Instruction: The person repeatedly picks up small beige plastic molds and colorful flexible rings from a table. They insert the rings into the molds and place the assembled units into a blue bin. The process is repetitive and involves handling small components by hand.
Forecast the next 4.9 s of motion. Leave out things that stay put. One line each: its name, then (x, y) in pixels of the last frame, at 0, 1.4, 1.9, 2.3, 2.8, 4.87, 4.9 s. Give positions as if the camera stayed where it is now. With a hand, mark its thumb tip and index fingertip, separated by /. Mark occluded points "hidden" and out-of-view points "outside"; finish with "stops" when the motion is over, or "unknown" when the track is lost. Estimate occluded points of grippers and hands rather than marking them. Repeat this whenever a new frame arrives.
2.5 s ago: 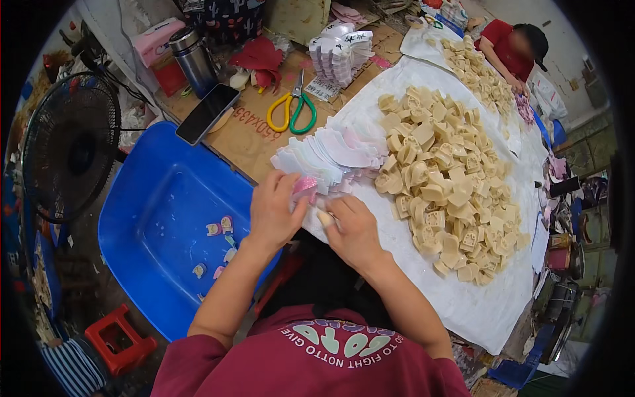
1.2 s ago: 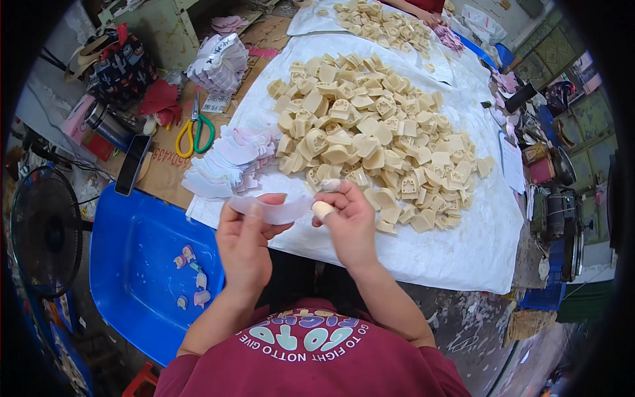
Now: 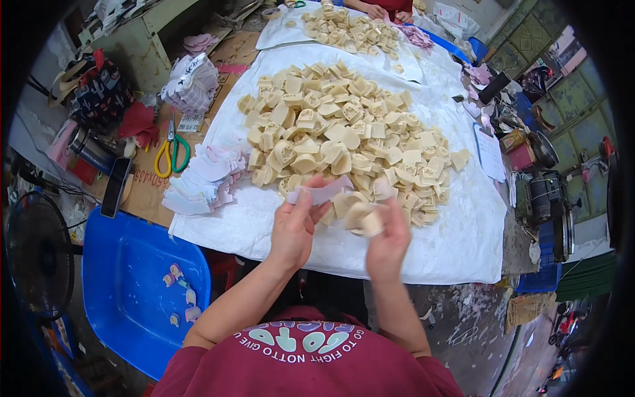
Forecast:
pink flexible strip: (319, 193) (283, 204) (307, 213) (306, 218) (300, 215) (305, 228) (306, 229)
beige plastic mold: (361, 217) (308, 215) (311, 209) (306, 226) (312, 217) (308, 226) (309, 227)
left hand: (306, 190)/(319, 177) (279, 207)/(297, 192) (294, 221)/(301, 210) (298, 224)/(299, 219) (293, 218)/(302, 209) (307, 225)/(302, 219) (308, 226)/(303, 220)
right hand: (364, 217)/(367, 197) (323, 224)/(326, 211) (327, 227)/(324, 214) (318, 231)/(315, 222) (304, 225)/(317, 221) (323, 235)/(314, 217) (328, 236)/(316, 219)

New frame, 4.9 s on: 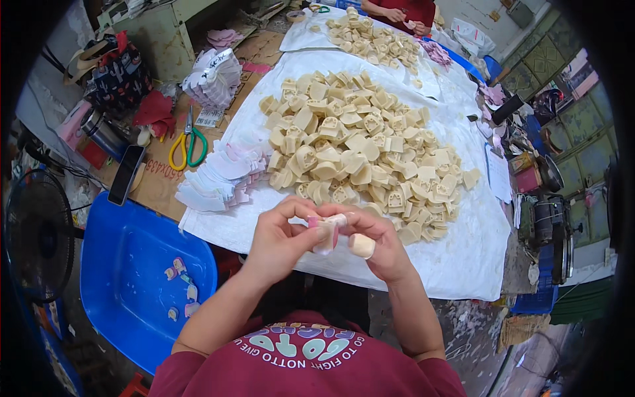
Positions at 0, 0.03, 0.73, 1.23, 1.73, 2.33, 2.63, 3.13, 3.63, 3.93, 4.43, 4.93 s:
pink flexible strip: (323, 234) (324, 236) (326, 206) (308, 212) (322, 224) (324, 223) (316, 240) (321, 237) (317, 213) (320, 206) (304, 216) (194, 254)
beige plastic mold: (326, 233) (327, 234) (334, 217) (307, 227) (316, 223) (319, 222) (321, 232) (324, 230) (316, 211) (316, 214) (305, 225) hidden
left hand: (324, 232)/(321, 226) (325, 233)/(321, 227) (318, 219)/(318, 197) (295, 206)/(298, 180) (308, 210)/(308, 178) (324, 242)/(306, 165) (311, 243)/(333, 200) (325, 240)/(322, 215) (324, 218)/(306, 201) (320, 222)/(306, 203) (279, 218)/(312, 226) (187, 253)/(192, 248)
right hand: (340, 243)/(333, 224) (346, 244)/(336, 227) (341, 222)/(347, 215) (318, 222)/(308, 198) (307, 238)/(309, 201) (339, 218)/(328, 190) (338, 224)/(327, 215) (340, 221)/(332, 209) (333, 208)/(324, 192) (319, 215)/(315, 194) (301, 237)/(298, 203) (254, 233)/(249, 203)

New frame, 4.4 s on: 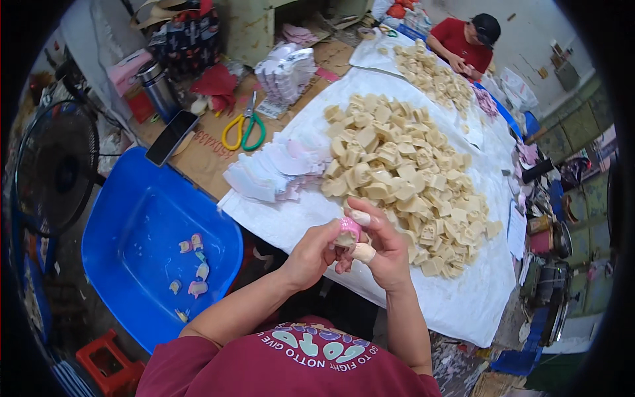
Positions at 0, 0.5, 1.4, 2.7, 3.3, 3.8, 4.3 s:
pink flexible strip: (349, 228) (220, 237) (283, 255) (208, 265) stops
beige plastic mold: (345, 237) hidden hidden (208, 265) stops
light blue flexible strip: hidden hidden hidden (306, 180) (319, 190) (374, 185) (356, 203)
beige plastic mold: hidden hidden hidden hidden (378, 180) (418, 216) (364, 228)
left hand: (334, 225)/(360, 239) (219, 235)/(224, 231) (264, 227)/(277, 248) (249, 206)/(243, 193) (311, 178)/(321, 176) (365, 175)/(378, 169) (338, 196)/(359, 186)
right hand: (348, 248)/(354, 216) (299, 233)/(302, 203) (280, 262)/(277, 253) (314, 188)/(316, 170) (386, 201)/(379, 188) (415, 229)/(424, 210) (375, 239)/(384, 224)

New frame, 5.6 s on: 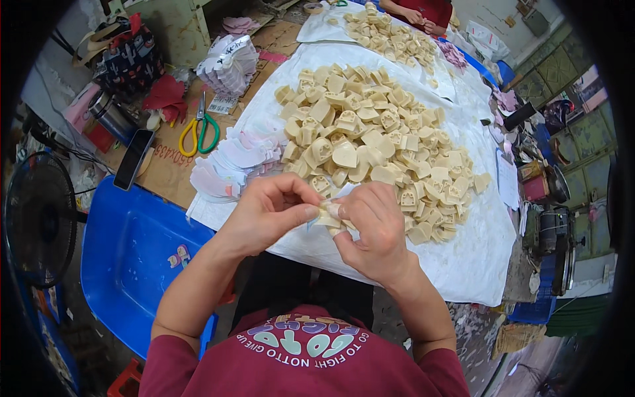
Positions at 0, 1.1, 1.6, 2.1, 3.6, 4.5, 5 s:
light blue flexible strip: (315, 217) (312, 214) (342, 220) (316, 214) (315, 237) (323, 213) (320, 233)
beige plastic mold: (328, 215) (315, 212) (324, 227) (320, 210) (316, 228) (328, 215) (326, 226)
left hand: (315, 212)/(317, 206) (303, 226)/(301, 215) (309, 239)/(316, 231) (309, 216)/(314, 210) (307, 199)/(312, 171) (324, 239)/(309, 166) (309, 239)/(330, 200)
right hand: (345, 226)/(344, 216) (335, 227)/(346, 195) (361, 232)/(347, 216) (328, 232)/(332, 212) (321, 213)/(310, 191) (327, 228)/(322, 190) (342, 218)/(336, 213)

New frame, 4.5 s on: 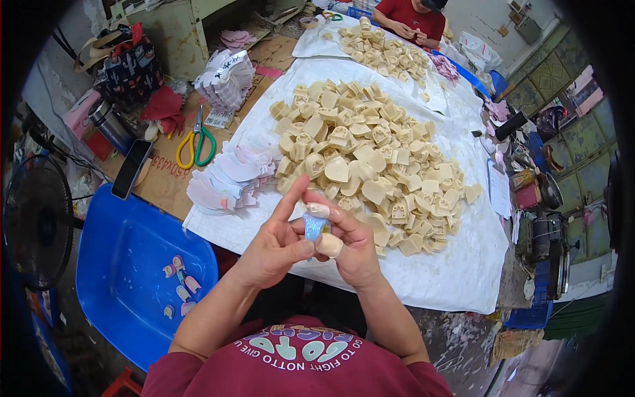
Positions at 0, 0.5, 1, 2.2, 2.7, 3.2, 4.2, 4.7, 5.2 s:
light blue flexible strip: (315, 227) (314, 246) (318, 235) (194, 275) (168, 282) stops
beige plastic mold: (319, 229) (320, 240) (320, 226) hidden (168, 282) stops
pale pink flexible strip: hidden hidden hidden hidden (216, 192) (210, 196) (204, 202) (219, 203) (226, 199)
left hand: (316, 252)/(302, 182) (302, 252)/(322, 215) (323, 237)/(310, 215) (196, 269)/(178, 254) (216, 214)/(212, 205) (202, 192)/(215, 191) (194, 200)/(208, 195) (219, 203)/(228, 195) (214, 196)/(224, 205)
right hand: (319, 241)/(314, 205) (334, 232)/(328, 227) (335, 216)/(327, 206) (221, 207)/(208, 197) (231, 194)/(224, 179) (239, 196)/(232, 178) (270, 187)/(273, 167) (243, 198)/(248, 174) (260, 199)/(261, 180)

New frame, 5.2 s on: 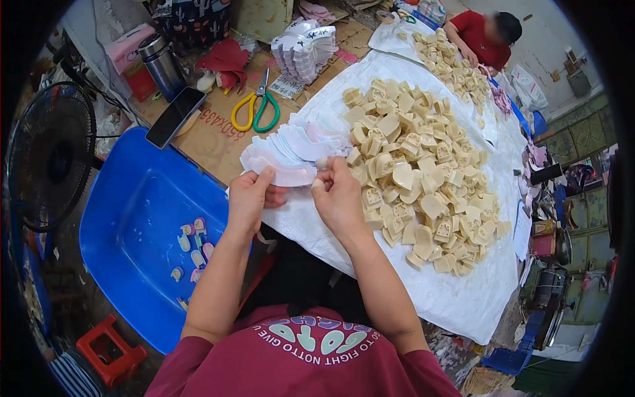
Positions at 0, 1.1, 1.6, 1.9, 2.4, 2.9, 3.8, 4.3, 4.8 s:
pale pink flexible strip: (283, 174) (236, 152) (359, 181) (383, 165) (352, 157) (355, 169) (362, 193) (372, 212) (372, 211)
beige plastic mold: hidden hidden (389, 215) (376, 210) (353, 195) (344, 203) hidden hidden hidden
beige plastic mold: hidden hidden hidden hidden hidden hidden (389, 223) (385, 239) (390, 231)
left hand: (270, 167)/(277, 179) (236, 152)/(251, 146) (350, 166)/(362, 165) (376, 158)/(379, 182) (334, 152)/(352, 168) (342, 162)/(358, 178) (351, 182)/(363, 174) (369, 211)/(384, 198) (376, 214)/(388, 200)
right hand: (319, 182)/(325, 164) (351, 204)/(346, 184) (392, 232)/(399, 215) (381, 225)/(388, 205) (364, 224)/(383, 196) (409, 239)/(426, 211) (387, 232)/(398, 211) (393, 246)/(403, 233) (393, 243)/(405, 228)

